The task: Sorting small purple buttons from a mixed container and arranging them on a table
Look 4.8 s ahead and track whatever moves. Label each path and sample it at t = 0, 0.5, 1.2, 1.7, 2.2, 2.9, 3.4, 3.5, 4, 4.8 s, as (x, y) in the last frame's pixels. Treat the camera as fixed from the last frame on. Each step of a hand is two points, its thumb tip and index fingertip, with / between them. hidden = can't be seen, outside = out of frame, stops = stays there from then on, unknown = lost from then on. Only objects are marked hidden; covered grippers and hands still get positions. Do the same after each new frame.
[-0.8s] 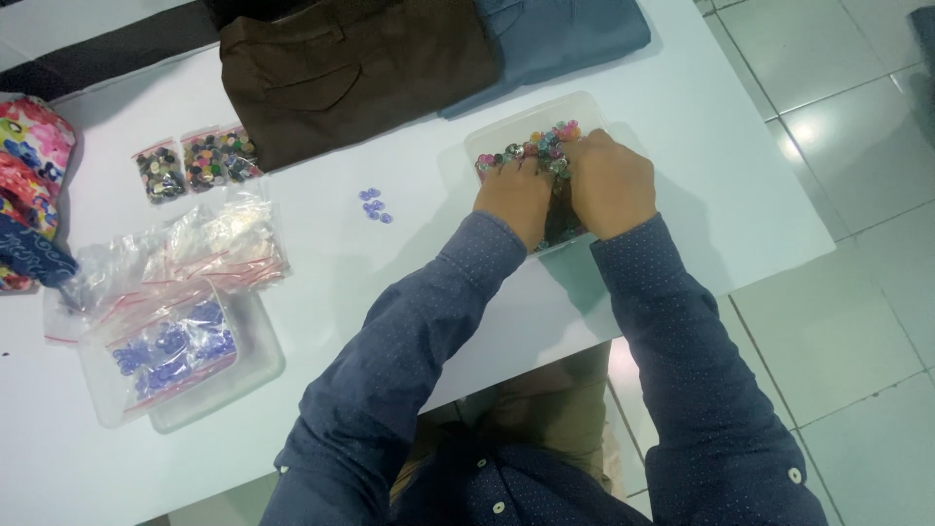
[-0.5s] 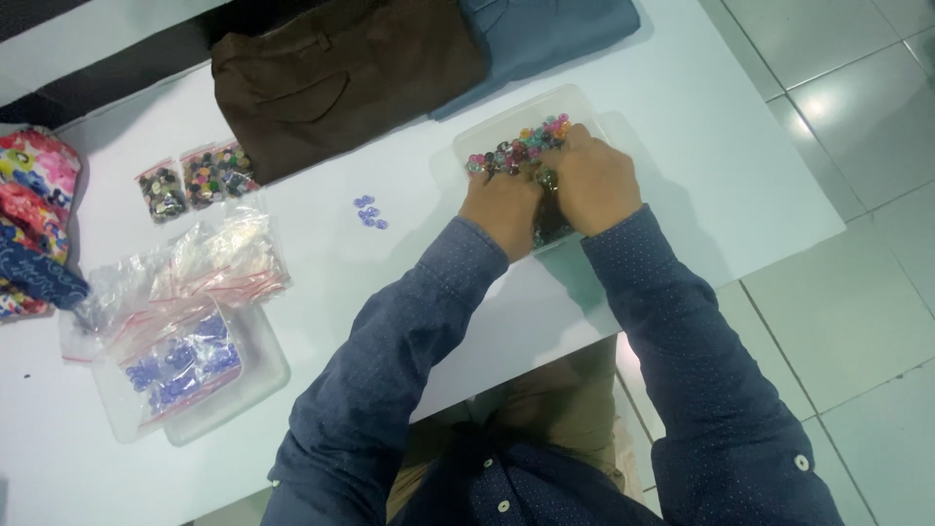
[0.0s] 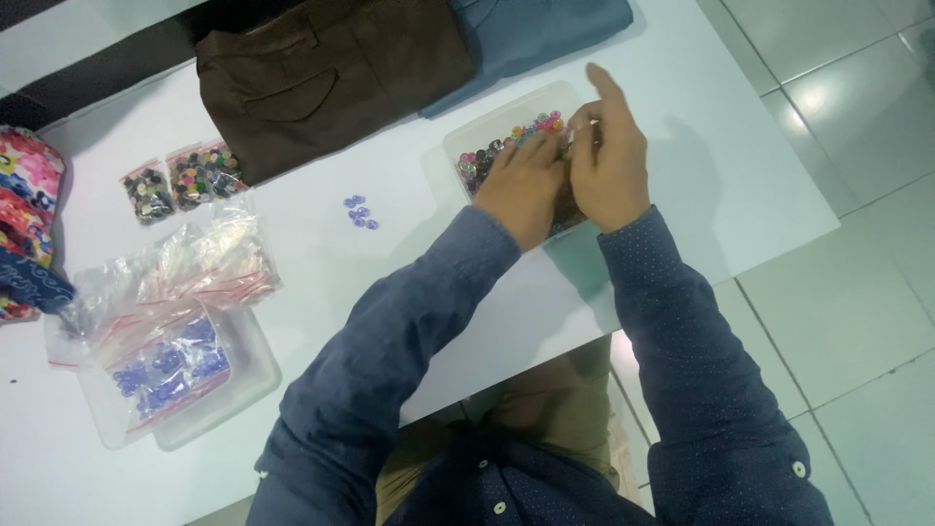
left hand: (542, 191)/(569, 169) (510, 196)/(522, 170) (501, 183)/(508, 179) (448, 211)/(452, 202) (340, 260)/(336, 253) (344, 254)/(341, 244) (342, 252)/(330, 237) (337, 254)/(330, 233) (336, 258)/(338, 235) (335, 247)/(328, 221)
right hand: (584, 122)/(588, 69) (566, 169)/(552, 149) (536, 145)/(526, 137) (495, 170)/(491, 151) (351, 255)/(342, 246) (345, 251)/(343, 241) (348, 248)/(343, 230) (353, 244)/(347, 225) (347, 233)/(344, 229) (341, 223)/(337, 212)

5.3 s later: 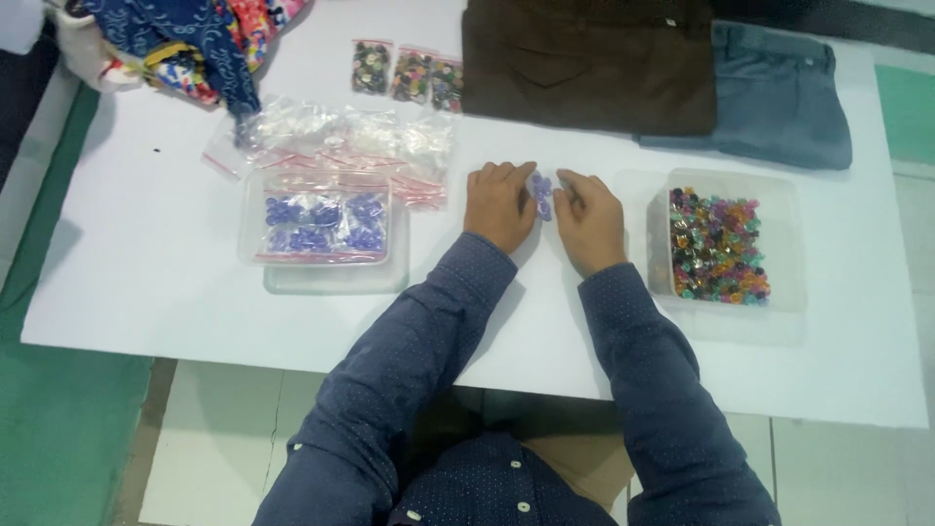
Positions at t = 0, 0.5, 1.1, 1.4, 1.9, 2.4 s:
small clear zip bag: hidden hidden hidden hidden (378, 151) (498, 111)
left hand: (529, 199)/(532, 170) (509, 217)/(516, 195) (359, 164)/(354, 161) (358, 164)/(359, 168) (354, 146)/(358, 136) (504, 131)/(511, 141)
right hand: (560, 190)/(558, 176) (553, 188)/(554, 174) (394, 173)/(389, 164) (390, 177)/(383, 159) (394, 153)/(390, 154) (517, 142)/(508, 126)

